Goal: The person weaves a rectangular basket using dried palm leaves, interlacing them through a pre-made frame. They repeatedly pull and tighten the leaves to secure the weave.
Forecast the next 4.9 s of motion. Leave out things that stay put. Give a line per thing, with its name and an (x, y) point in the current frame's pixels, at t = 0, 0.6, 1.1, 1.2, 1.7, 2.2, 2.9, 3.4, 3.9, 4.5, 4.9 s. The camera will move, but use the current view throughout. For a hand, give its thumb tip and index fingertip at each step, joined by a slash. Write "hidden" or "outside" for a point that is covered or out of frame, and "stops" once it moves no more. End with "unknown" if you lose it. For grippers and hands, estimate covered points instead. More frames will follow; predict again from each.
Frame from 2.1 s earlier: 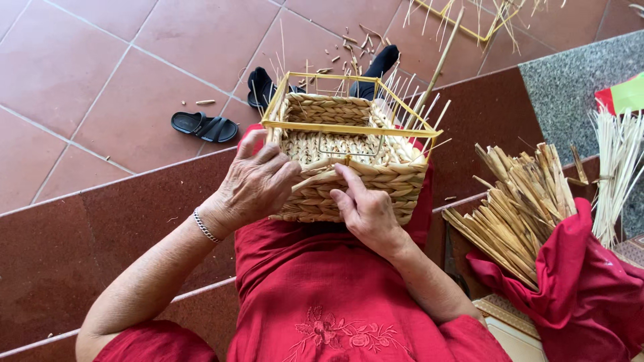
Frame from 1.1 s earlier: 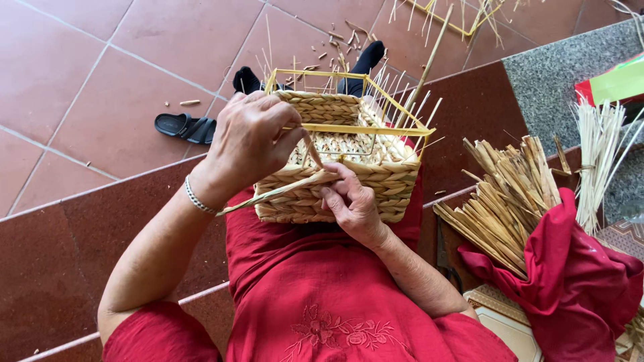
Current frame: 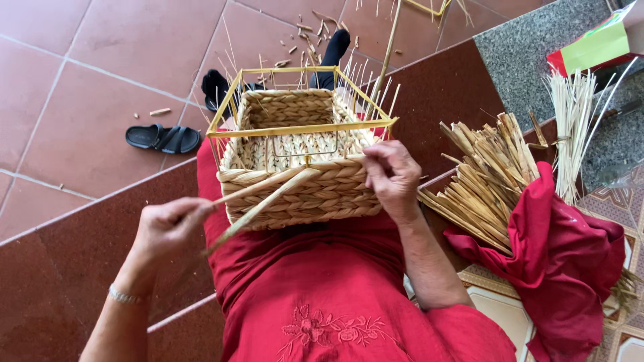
woven basket with yellow frame: (300, 153) (303, 153) (304, 153) (304, 154) (308, 150) (292, 157) (300, 162) (317, 162) (326, 154) (328, 149) (322, 144)
long pale dried leaf strand: hidden hidden hidden hidden hidden hidden hidden (464, 223) (460, 227) (165, 226) (128, 212)
left hand: (210, 210)/(213, 205) (219, 183)/(221, 186) (221, 184)/(216, 180) (225, 185)/(215, 170) (255, 214)/(260, 191) (209, 198)/(202, 198) (202, 207)/(200, 201) (216, 195)/(216, 191) (320, 231)/(324, 213) (40, 223)/(39, 209) (227, 197)/(218, 181)
right hand: (363, 159)/(366, 153) (357, 162)/(360, 154) (355, 161)/(361, 155) (357, 159)/(363, 152) (322, 173)/(320, 162) (416, 179)/(418, 172) (462, 198)/(461, 198) (453, 196)/(453, 196) (380, 224)/(389, 217) (332, 182)/(326, 170) (328, 184)/(324, 178)

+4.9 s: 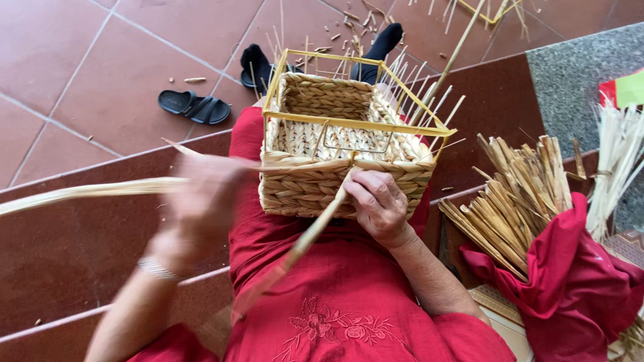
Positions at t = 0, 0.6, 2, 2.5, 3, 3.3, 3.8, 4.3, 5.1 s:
long pale dried leaf strand: (131, 187) (306, 243) (289, 206) (275, 204) (248, 209) (199, 169) (214, 144) (243, 167) (255, 160)
left hand: (240, 185)/(233, 167) (337, 188)/(340, 165) (278, 159)/(276, 142) (274, 164)/(263, 156) (288, 197)/(282, 184) (273, 181)/(275, 163) (311, 155)/(317, 141) (306, 191)/(310, 184) (265, 158)/(251, 152)
right hand: (348, 187)/(346, 180) (356, 186)/(354, 182) (339, 164)/(340, 157) (341, 149)/(345, 144) (333, 153)/(323, 147) (326, 172)/(320, 152) (331, 162)/(331, 152) (319, 156)/(318, 150) (309, 144)/(317, 144)

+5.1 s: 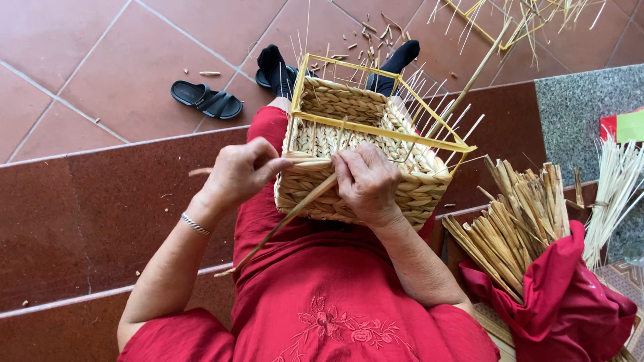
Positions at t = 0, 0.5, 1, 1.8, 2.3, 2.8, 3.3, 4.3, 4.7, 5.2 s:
woven basket with yellow frame: (367, 147) (367, 151) (364, 144) (366, 146) (369, 149) (347, 167) (351, 168) (382, 173) stops
long pale dried leaf strand: (277, 164) (273, 167) (255, 173) (289, 184) (228, 203) stops
thick tan dried leaf strand: hidden hidden hidden hidden hidden hidden (488, 270) (369, 240) (420, 289) (445, 279)
left hand: (287, 164)/(275, 156) (280, 202)/(282, 189) (301, 159)/(304, 149) (289, 158)/(280, 139) (283, 154)/(278, 154) (260, 173)/(261, 171) (267, 175)/(265, 172) (317, 184)/(331, 181) (401, 251)/(406, 246) (435, 241)/(438, 241)
right hand: (335, 155)/(343, 156) (333, 158)/(327, 145) (327, 161)/(324, 150) (318, 161)/(320, 156) (346, 173)/(351, 169) (478, 244)/(480, 243) (469, 244)/(470, 243) (425, 288)/(412, 297) (433, 312)/(444, 305) (446, 294)/(464, 287)

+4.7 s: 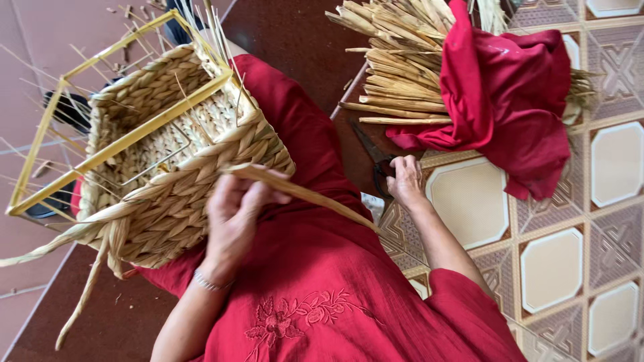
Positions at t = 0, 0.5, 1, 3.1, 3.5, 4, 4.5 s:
woven basket with yellow frame: (176, 149) (176, 149) (176, 149) (176, 149) (176, 149) (118, 116) (135, 110)
thick tan dried leaf strand: (307, 196) (335, 163) (338, 154) outside outside outside outside
black scissors: (380, 163) (385, 145) (353, 153) (376, 128) hidden hidden hidden
left hand: (256, 182)/(262, 170) (294, 136)/(302, 132) (308, 135)/(313, 133) outside outside (46, 192)/(30, 189) (94, 168)/(73, 175)
right hand: (389, 177)/(392, 164) (379, 156)/(394, 134) (356, 189)/(360, 130) (372, 129)/(377, 106) (201, 147)/(191, 142) (84, 177)/(65, 176) (101, 173)/(79, 177)

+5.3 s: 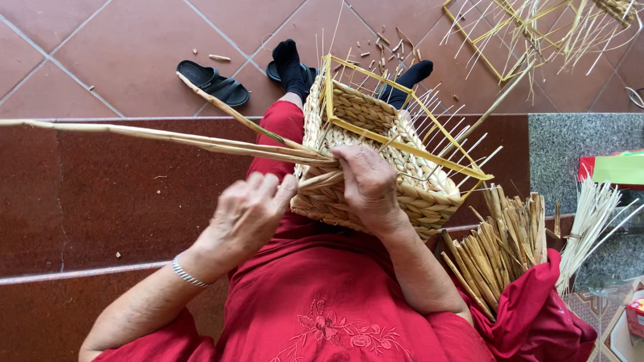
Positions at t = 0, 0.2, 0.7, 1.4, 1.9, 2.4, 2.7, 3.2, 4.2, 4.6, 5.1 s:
woven basket with yellow frame: (382, 156) (382, 156) (382, 156) (381, 154) (380, 153) (377, 158) (373, 162) (382, 159) (382, 154) (385, 153) (408, 139)
thick tan dried leaf strand: (181, 139) (169, 143) (153, 187) (190, 182) (270, 196) (270, 196) (270, 196) (270, 196) (156, 125) (189, 77) (288, 25)
left hand: (286, 195)/(286, 178) (285, 165)/(286, 149) (308, 150)/(310, 134) (315, 135)/(332, 120) (301, 130)/(310, 120) (278, 118)/(285, 126) (266, 142)/(259, 136) (170, 118)/(218, 129) (290, 158)/(295, 143) (302, 127)/(302, 108) (262, 141)/(262, 135)
right hand: (340, 157)/(333, 148) (334, 174)/(334, 155) (338, 150)/(350, 138) (310, 158)/(327, 133) (316, 169)/(329, 149) (472, 173)/(471, 163) (476, 185)/(474, 170) (410, 193)/(414, 185) (333, 148)/(331, 139) (321, 146)/(331, 139) (395, 108)/(413, 110)

